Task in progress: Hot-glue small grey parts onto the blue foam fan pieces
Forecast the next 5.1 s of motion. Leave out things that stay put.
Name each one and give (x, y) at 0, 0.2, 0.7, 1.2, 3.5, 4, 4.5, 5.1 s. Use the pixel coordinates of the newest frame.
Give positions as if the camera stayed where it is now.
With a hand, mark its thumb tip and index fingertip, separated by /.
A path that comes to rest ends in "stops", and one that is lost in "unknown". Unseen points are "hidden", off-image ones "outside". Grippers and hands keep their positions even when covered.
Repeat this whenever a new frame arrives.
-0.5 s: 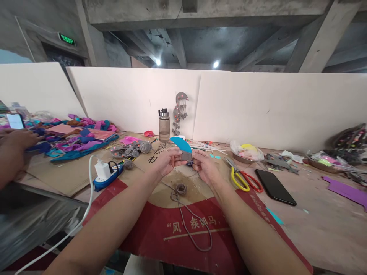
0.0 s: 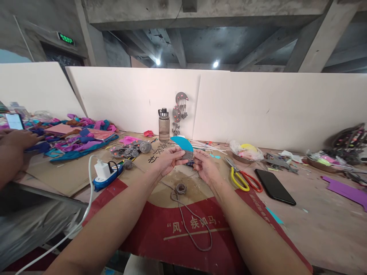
blue foam crescent piece: (183, 146) (183, 145) (186, 150) (191, 145) (173, 136) (178, 139) (175, 139) (175, 143)
dark blue hot glue gun: (190, 164) (190, 164) (190, 164) hidden hidden (200, 155) (197, 151) (191, 145)
left hand: (184, 153)/(182, 153) (184, 151)/(183, 152) (188, 152)/(186, 155) (191, 157)/(188, 154) (167, 141)/(166, 142) (172, 143)/(169, 145) (169, 144)/(167, 146) (172, 147)/(170, 147)

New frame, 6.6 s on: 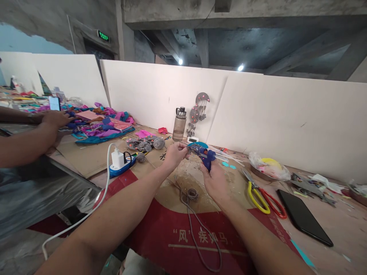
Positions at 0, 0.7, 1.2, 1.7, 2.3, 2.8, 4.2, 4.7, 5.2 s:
blue foam crescent piece: (197, 144) (197, 144) (197, 144) (195, 143) (194, 142) (193, 142) (201, 146) (186, 135) (198, 142)
dark blue hot glue gun: (204, 154) (204, 154) (205, 154) (206, 154) (207, 154) (208, 154) (206, 155) (224, 153) (206, 168)
left hand: (189, 148)/(187, 149) (189, 148)/(187, 149) (189, 148)/(187, 148) (188, 146)/(186, 147) (187, 145)/(185, 147) (186, 145)/(184, 147) (190, 149)/(188, 150) (180, 140)/(178, 141) (189, 145)/(187, 146)
right hand: (203, 163)/(204, 155) (203, 163)/(204, 155) (203, 163)/(204, 156) (205, 163)/(206, 156) (206, 163)/(207, 154) (207, 162)/(207, 155) (204, 163)/(204, 157) (216, 158)/(215, 158) (213, 165)/(216, 166)

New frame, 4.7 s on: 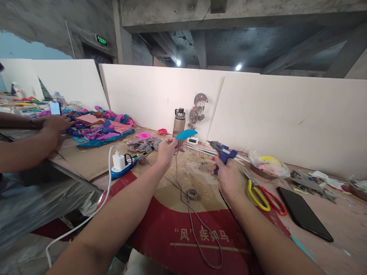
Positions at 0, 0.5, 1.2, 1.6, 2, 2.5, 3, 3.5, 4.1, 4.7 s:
blue foam crescent piece: (185, 135) (197, 142) (209, 151) (209, 150) (210, 152) stops
dark blue hot glue gun: (223, 152) (206, 168) stops
left hand: (179, 141)/(178, 142) (189, 146)/(186, 146) (198, 153)/(197, 153) stops
right hand: (215, 157)/(215, 158) (213, 165)/(216, 165) (202, 159)/(205, 161) (207, 156)/(206, 160) stops

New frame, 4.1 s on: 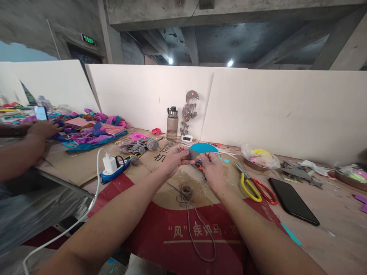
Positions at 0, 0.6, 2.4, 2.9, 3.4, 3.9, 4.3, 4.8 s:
blue foam crescent piece: (202, 148) (202, 149) (190, 145) stops
left hand: (192, 151)/(187, 151) (191, 149)/(189, 153) (194, 155)/(188, 156) (194, 155)/(191, 158) (192, 152)/(186, 154) stops

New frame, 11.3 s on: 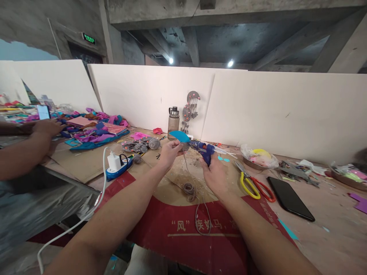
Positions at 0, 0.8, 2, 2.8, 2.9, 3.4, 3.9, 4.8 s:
blue foam crescent piece: (181, 137) (179, 137) (178, 136) (182, 139) (184, 139) (185, 138) (188, 140) (190, 140)
dark blue hot glue gun: (204, 150) (207, 148) (205, 148) (205, 163) (200, 160) stops
left hand: (186, 144)/(180, 148) (184, 142)/(179, 147) (183, 142)/(179, 146) (185, 145)/(182, 147) (186, 146)/(184, 148) (190, 144)/(186, 148) stops
right hand: (203, 159)/(205, 155) (205, 158)/(207, 153) (203, 158)/(206, 153) (210, 160)/(215, 163) (202, 156)/(204, 157) (200, 149)/(201, 153) (203, 148)/(203, 150) (205, 148)/(203, 151)

